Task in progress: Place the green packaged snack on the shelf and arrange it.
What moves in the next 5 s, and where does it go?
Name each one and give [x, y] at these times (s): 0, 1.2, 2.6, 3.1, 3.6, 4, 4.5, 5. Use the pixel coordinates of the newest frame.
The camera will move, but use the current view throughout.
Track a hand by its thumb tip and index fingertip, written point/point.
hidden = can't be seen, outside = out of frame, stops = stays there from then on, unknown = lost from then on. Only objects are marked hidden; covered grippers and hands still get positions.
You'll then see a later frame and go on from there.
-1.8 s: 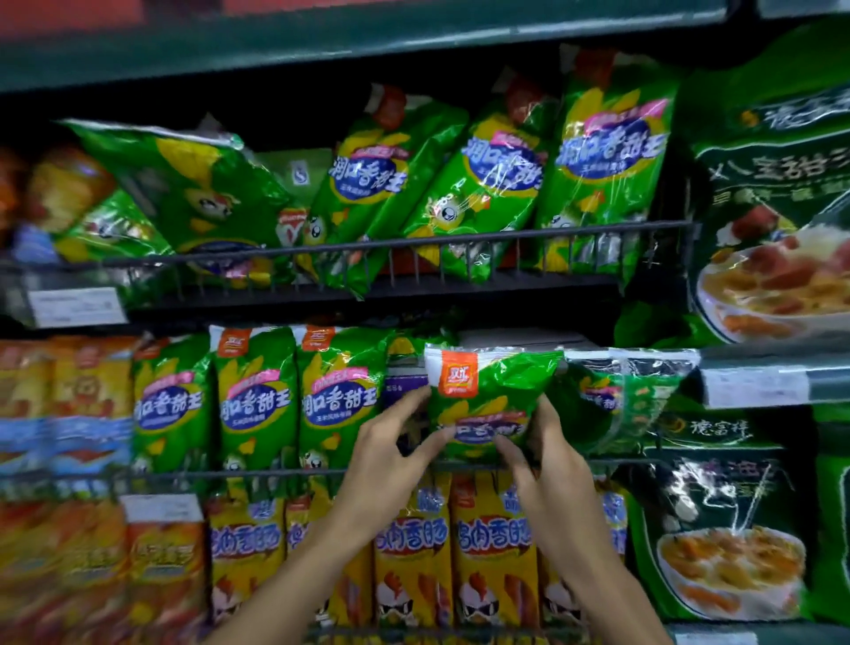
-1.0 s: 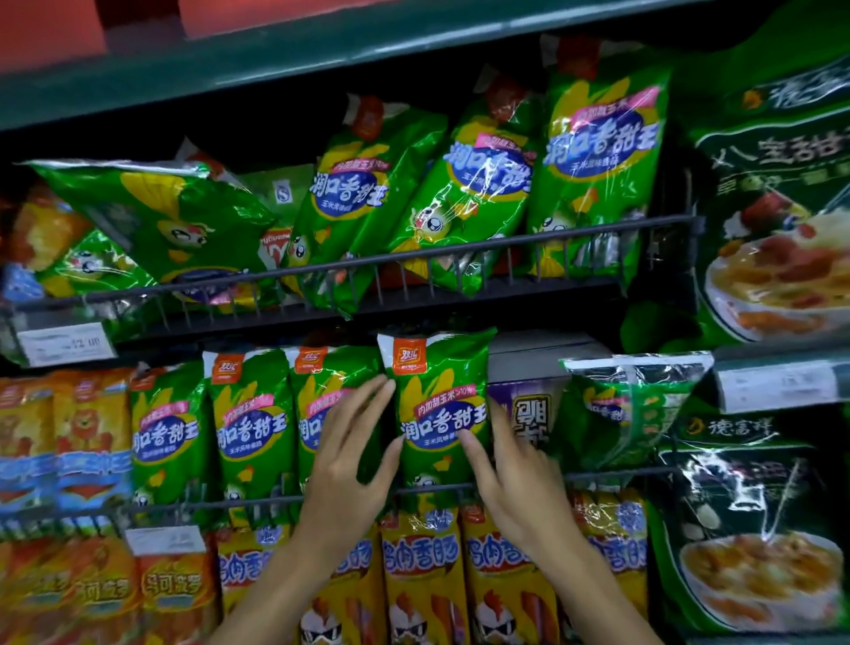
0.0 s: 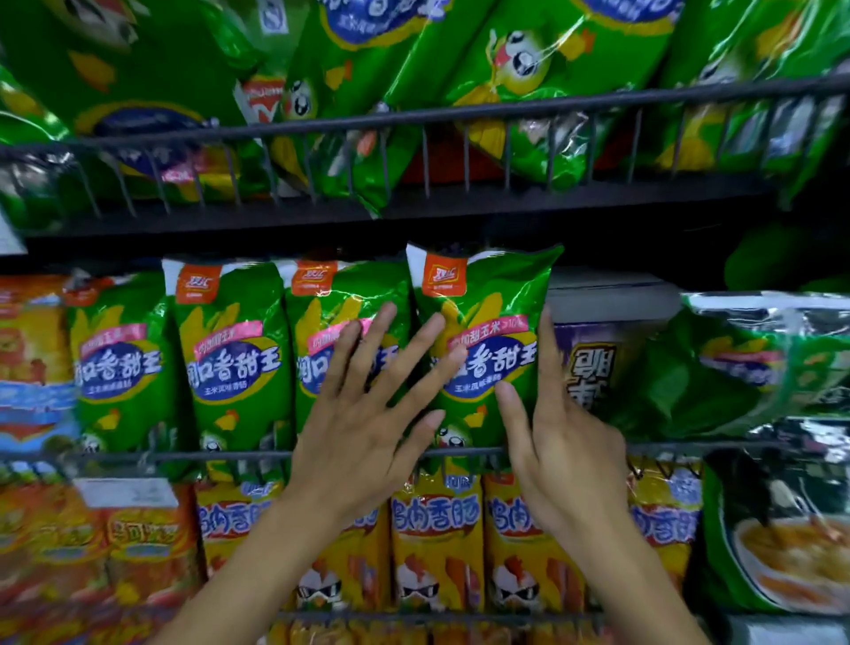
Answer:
green corn sausage pack: [737, 366] [737, 366] [727, 386] [728, 535] [587, 599] outside outside [807, 369]
left hand: [437, 403]/[450, 338] [442, 415]/[454, 341] [768, 441]/[722, 379] outside/[696, 554] outside/[578, 615] outside/[547, 629] outside/[684, 590] [776, 383]/[793, 291]
right hand: [498, 385]/[547, 312] [529, 440]/[540, 360] [785, 531]/[787, 386] outside/[755, 561] outside outside/[702, 560] outside/[768, 536] [799, 424]/[799, 346]

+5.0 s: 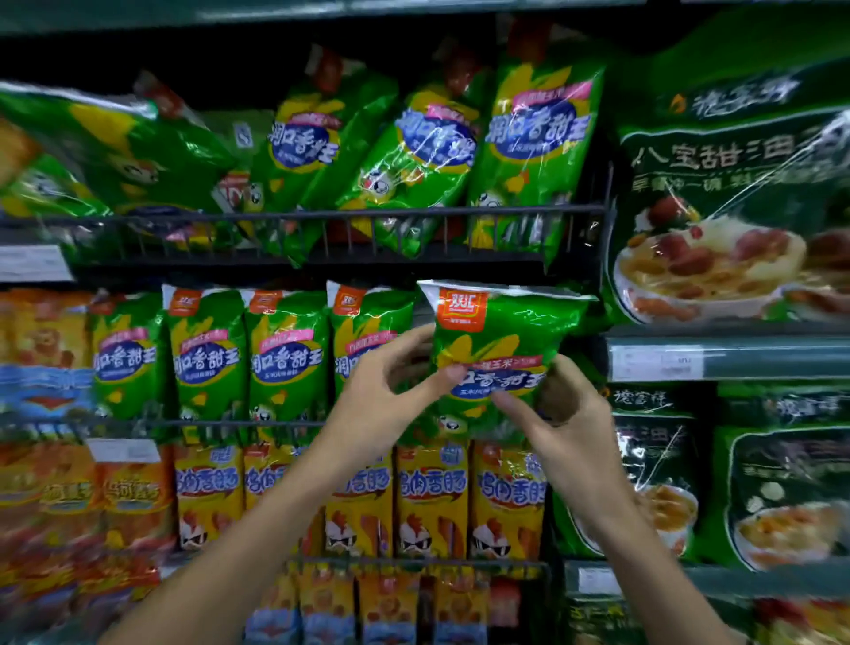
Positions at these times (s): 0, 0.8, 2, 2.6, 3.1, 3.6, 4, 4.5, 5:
green corn sausage pack: [494, 366] [466, 370] [469, 359] [465, 358] [467, 347] stops
left hand: [465, 370]/[465, 326] [422, 424]/[426, 366] [434, 376]/[437, 325] [419, 375]/[437, 340] [436, 250]/[460, 201] [478, 194]/[488, 132] [479, 190]/[483, 124] [481, 190]/[485, 117] [480, 193]/[487, 128]
right hand: [495, 395]/[507, 355] [473, 398]/[497, 394] [487, 376]/[507, 334] [501, 398]/[497, 340] [583, 204]/[604, 134] [539, 166]/[593, 123] [549, 154]/[588, 89] [567, 129]/[588, 64] [544, 183]/[566, 89]

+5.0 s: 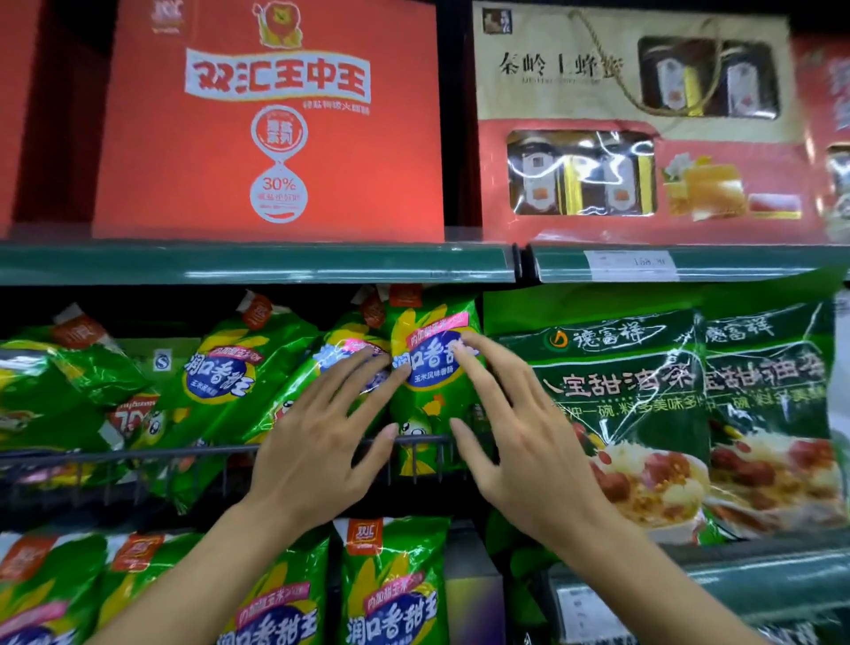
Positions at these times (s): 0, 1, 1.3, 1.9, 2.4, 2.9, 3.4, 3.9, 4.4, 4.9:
green corn sausage pack: [339, 362] [364, 380] [351, 385] [351, 386] [316, 384] [314, 373] [330, 387] [336, 381] [336, 384] [338, 375]
green corn sausage pack: [223, 392] [223, 392] [223, 392] [223, 392] [223, 392] [223, 392] [223, 392] [223, 392] [223, 392] [245, 380]
left hand: [395, 424]/[400, 364] [331, 433]/[346, 382] [277, 436]/[302, 381] [273, 441]/[294, 382] [274, 437]/[286, 380] [273, 431]/[283, 365] [274, 431]/[287, 370] [273, 432]/[289, 373] [276, 435]/[293, 362] [211, 414]/[228, 330]
right hand: [453, 419]/[461, 342] [406, 415]/[432, 344] [299, 398]/[367, 401] [288, 398]/[359, 388] [282, 400]/[335, 325] [298, 369]/[321, 300] [325, 383]/[347, 323] [308, 417]/[344, 345] [296, 441]/[331, 378] [212, 405]/[245, 431]

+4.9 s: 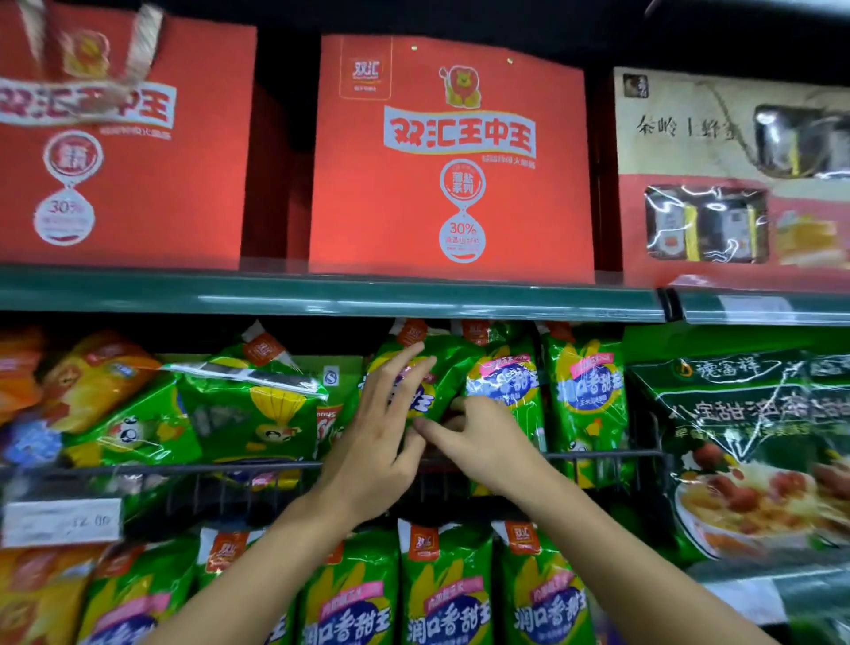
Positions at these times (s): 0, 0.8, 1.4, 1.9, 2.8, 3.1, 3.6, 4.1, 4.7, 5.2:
green corn sausage pack: [405, 396] [403, 403] [388, 381] [408, 401] [406, 399] [407, 401] [406, 403] [385, 395] stops
green corn sausage pack: [252, 419] [252, 419] [252, 419] [252, 419] [252, 419] [252, 419] [252, 419] [252, 419] [262, 406] [271, 334]
left hand: [416, 430]/[437, 359] [382, 420]/[365, 354] [353, 414]/[345, 343] [386, 420]/[370, 349] [373, 423]/[366, 350] [376, 432]/[385, 361] [357, 491]/[376, 448] [145, 519]/[151, 436] [153, 506]/[146, 406] [171, 529]/[215, 458]
right hand: [415, 422]/[449, 446] [395, 422]/[428, 452] [401, 396]/[405, 366] [423, 411]/[449, 358] [426, 417]/[446, 365] [424, 420]/[436, 367] [419, 429]/[429, 374] [264, 469]/[307, 382] [250, 429]/[279, 406] [261, 377]/[294, 370]

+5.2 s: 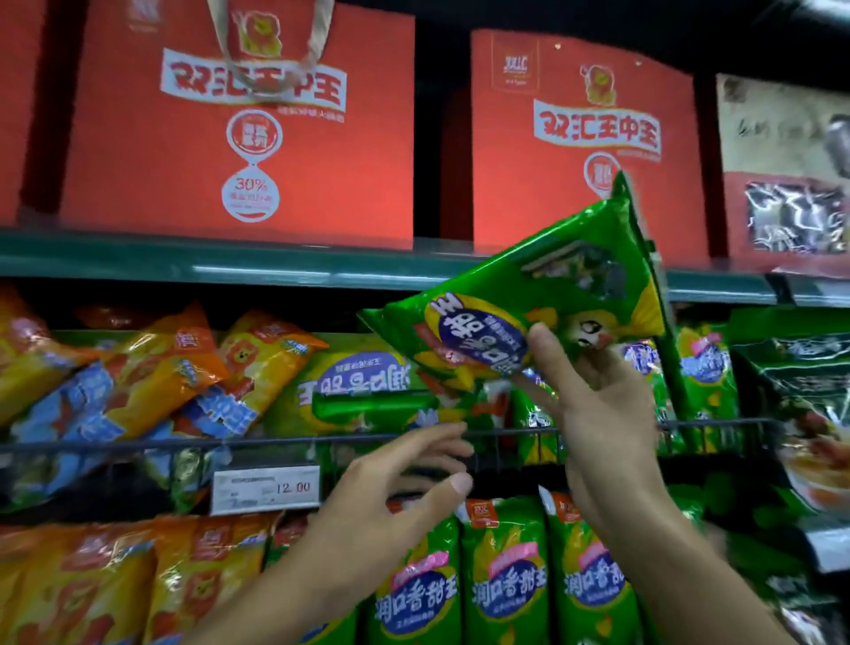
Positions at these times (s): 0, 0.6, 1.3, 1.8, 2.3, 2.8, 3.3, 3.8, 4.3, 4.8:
green corn sausage pack: [525, 303] [415, 356] [422, 410] [455, 404] [573, 325] [560, 324] [503, 313] [476, 378] [469, 377] [465, 375]
green corn sausage pack: [379, 412] [379, 412] [379, 412] [379, 412] [379, 412] [430, 418] [377, 371] [371, 374] [364, 380] [348, 385]
left hand: [470, 475]/[472, 417] [399, 386]/[423, 395] [403, 344]/[391, 319] [421, 322]/[438, 331] [422, 349]/[428, 339] [432, 419]/[441, 376] [361, 371]/[358, 330] [348, 366]/[337, 332] [340, 374]/[322, 333] [443, 397]/[415, 343]
right hand: [538, 339]/[533, 337] [448, 383]/[406, 401] [438, 407]/[461, 338] [440, 418]/[450, 393] [572, 325]/[573, 312] [565, 330]/[562, 312] [501, 335]/[507, 311] [471, 388]/[482, 380] [483, 365]/[503, 349] [478, 366]/[509, 350]

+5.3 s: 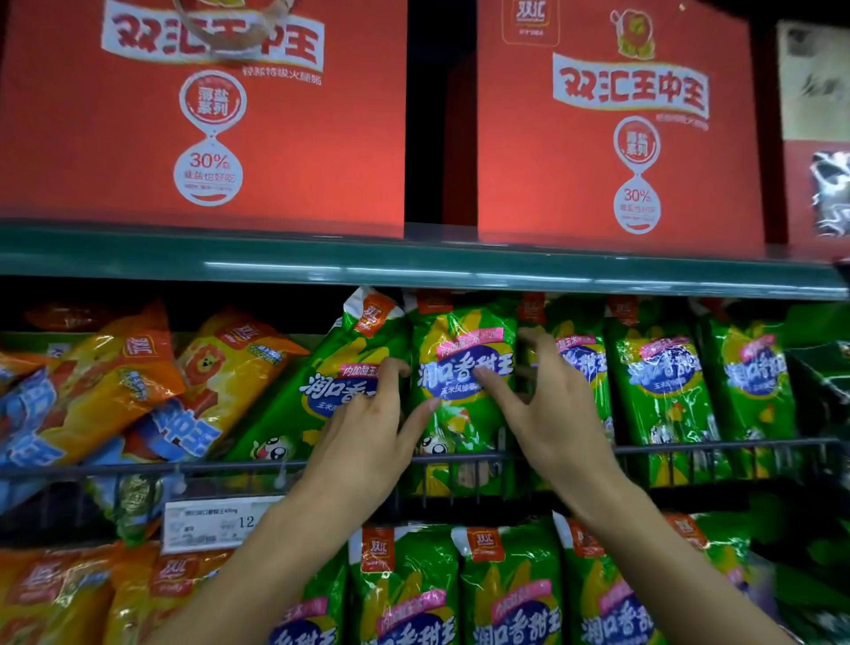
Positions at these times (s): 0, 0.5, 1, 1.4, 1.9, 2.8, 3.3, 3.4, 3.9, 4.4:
green corn sausage pack: [462, 388] [458, 391] [461, 394] [462, 391] [481, 378] stops
green corn sausage pack: [332, 392] [332, 392] [332, 392] [332, 392] [366, 393] [355, 389] [351, 379] [343, 372] [366, 380] [365, 382]
left hand: [439, 399]/[414, 369] [441, 396]/[427, 327] [434, 426]/[438, 371] [328, 433]/[342, 372] [323, 415]/[322, 347] [303, 406]/[311, 356] [292, 389]/[311, 359] [284, 377]/[304, 346] [327, 370]/[342, 331] [328, 375]/[306, 300]
right hand: [478, 369]/[511, 335] [475, 410]/[486, 357] [479, 418]/[496, 363] [474, 415]/[485, 368] [373, 440]/[388, 418] [353, 433]/[392, 405] [356, 426]/[383, 386] [355, 411]/[382, 350] [397, 388]/[438, 310] [400, 391]/[420, 329]

